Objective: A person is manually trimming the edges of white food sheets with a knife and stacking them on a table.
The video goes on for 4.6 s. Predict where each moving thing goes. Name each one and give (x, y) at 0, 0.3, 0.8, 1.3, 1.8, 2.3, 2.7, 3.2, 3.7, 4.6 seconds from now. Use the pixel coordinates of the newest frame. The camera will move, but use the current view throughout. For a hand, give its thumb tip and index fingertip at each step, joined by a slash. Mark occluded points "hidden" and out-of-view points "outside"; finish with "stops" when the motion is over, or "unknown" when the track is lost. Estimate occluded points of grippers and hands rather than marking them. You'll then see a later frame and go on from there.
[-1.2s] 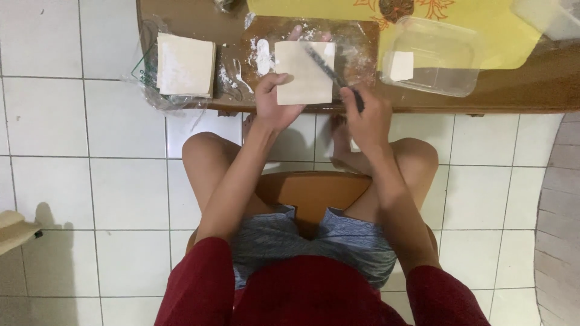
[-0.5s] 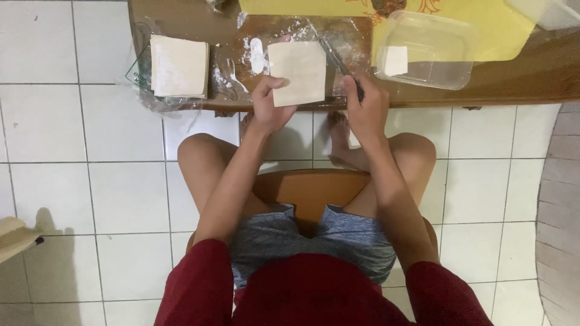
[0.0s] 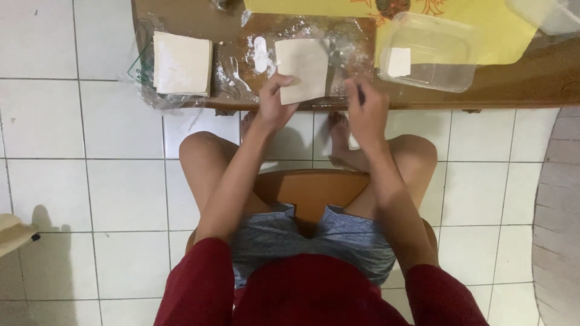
square white dough sheet: (302, 71) (308, 75) (303, 71) (299, 66) (294, 61) (285, 52) (284, 52) (284, 52) (286, 51) (304, 64)
black-handled knife: (341, 65) (338, 67) (340, 68) (328, 83) (306, 91) (313, 85) (320, 86) (333, 78) (328, 72) (364, 61)
left hand: (292, 87)/(298, 60) (295, 85)/(304, 65) (290, 82)/(298, 63) (285, 59)/(301, 37) (281, 62)/(287, 23) (270, 64)/(281, 43) (271, 65)/(279, 39) (268, 59)/(276, 42) (268, 49)/(279, 29) (268, 46)/(295, 29)
right hand: (348, 80)/(343, 89) (348, 76)/(344, 92) (345, 82)/(342, 85) (335, 88)/(333, 97) (320, 103)/(323, 111) (326, 98)/(323, 108) (329, 99)/(327, 105) (338, 89)/(336, 100) (338, 90)/(338, 103) (328, 79)/(333, 79)

